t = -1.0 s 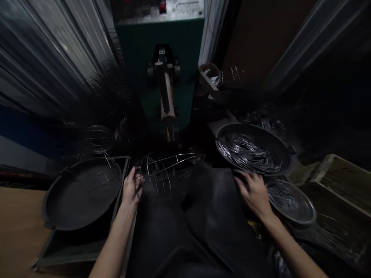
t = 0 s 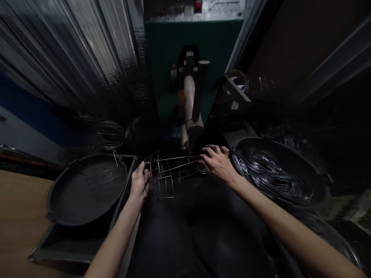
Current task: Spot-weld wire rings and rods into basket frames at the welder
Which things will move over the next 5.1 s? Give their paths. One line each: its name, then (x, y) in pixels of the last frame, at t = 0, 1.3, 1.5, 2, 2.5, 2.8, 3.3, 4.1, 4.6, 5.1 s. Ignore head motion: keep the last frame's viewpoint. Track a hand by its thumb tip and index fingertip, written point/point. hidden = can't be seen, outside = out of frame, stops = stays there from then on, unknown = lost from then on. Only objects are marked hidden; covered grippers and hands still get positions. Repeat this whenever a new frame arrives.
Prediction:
wire basket frame: (170, 171) (169, 160) (169, 159) (169, 181) (172, 199) (187, 202) (185, 191) (175, 173) (170, 167) (169, 167)
short metal rod: (199, 158) (196, 146) (196, 147) hidden hidden hidden hidden hidden hidden hidden
short metal rod: hidden hidden hidden hidden hidden hidden hidden (200, 162) (192, 156) (191, 154)
left hand: (146, 162)/(148, 166) (147, 150)/(151, 153) (146, 149)/(149, 154) (167, 201)/(168, 201) (144, 203)/(153, 198) (161, 181)/(169, 183) (161, 183)/(165, 186) (149, 170)/(155, 172) (149, 160)/(153, 165) (149, 156)/(153, 161)
right hand: (199, 160)/(199, 156) (199, 146)/(199, 144) (197, 147)/(198, 144) (204, 173)/(199, 169) (191, 208)/(188, 210) (201, 224)/(196, 224) (297, 227)/(305, 236) (202, 164)/(200, 165) (193, 158)/(195, 159) (191, 154)/(195, 156)

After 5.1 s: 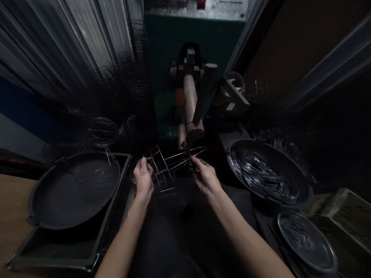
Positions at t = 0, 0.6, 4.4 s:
right hand: (189, 155)/(193, 157) (200, 162)/(199, 163) (245, 216)/(234, 208)

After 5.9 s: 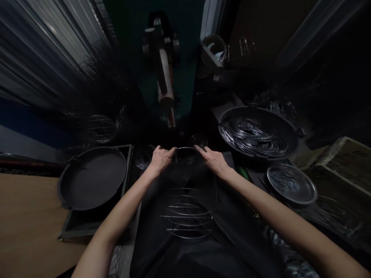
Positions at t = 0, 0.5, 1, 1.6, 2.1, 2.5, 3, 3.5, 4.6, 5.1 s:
wire basket frame: (187, 201) (188, 206) (187, 209) (184, 193) (183, 186) (183, 186) (181, 185) (177, 181) (163, 183) hidden
left hand: (175, 151)/(176, 148) (168, 155)/(170, 150) (172, 159)/(172, 156) (164, 137)/(163, 135) (162, 132)/(162, 130) (162, 131)/(162, 129) (163, 129)/(161, 129) (161, 129)/(159, 127) (155, 190)/(160, 185) unknown
right hand: (205, 155)/(196, 145) (196, 151)/(189, 148) (198, 157)/(190, 151) (189, 136)/(183, 134) (188, 130)/(181, 127) (188, 129)/(181, 128) (186, 129)/(182, 128) (180, 126)/(181, 126) (279, 181)/(281, 180) (284, 176)/(289, 176)

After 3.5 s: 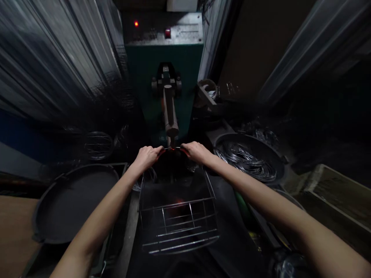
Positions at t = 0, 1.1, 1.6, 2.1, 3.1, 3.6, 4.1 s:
wire basket frame: (177, 207) (161, 209) hidden hidden (160, 167) stops
short metal rod: hidden hidden hidden (250, 194) (177, 157) (175, 153) (176, 152)
left hand: (164, 152)/(162, 150) (152, 217)/(157, 211) unknown
right hand: (182, 150)/(183, 151) (276, 210)/(278, 210) (280, 206)/(285, 205) (251, 194)/(248, 191) (177, 159)/(180, 160) (174, 155)/(178, 156) (176, 152)/(179, 154)

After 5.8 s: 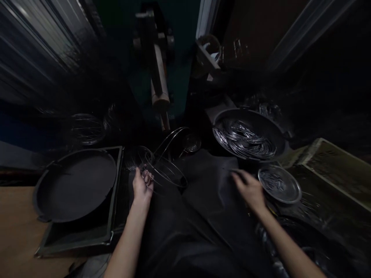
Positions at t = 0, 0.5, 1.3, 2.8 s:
wire basket frame: (165, 161) (163, 159) (155, 153) (153, 154)
left hand: (139, 167)/(146, 168) (135, 161)/(143, 164) (128, 157)/(138, 162) (131, 145)/(136, 153)
right hand: (232, 177)/(228, 173) (265, 181)/(270, 185) (176, 138)/(177, 139) (174, 137)/(176, 138)

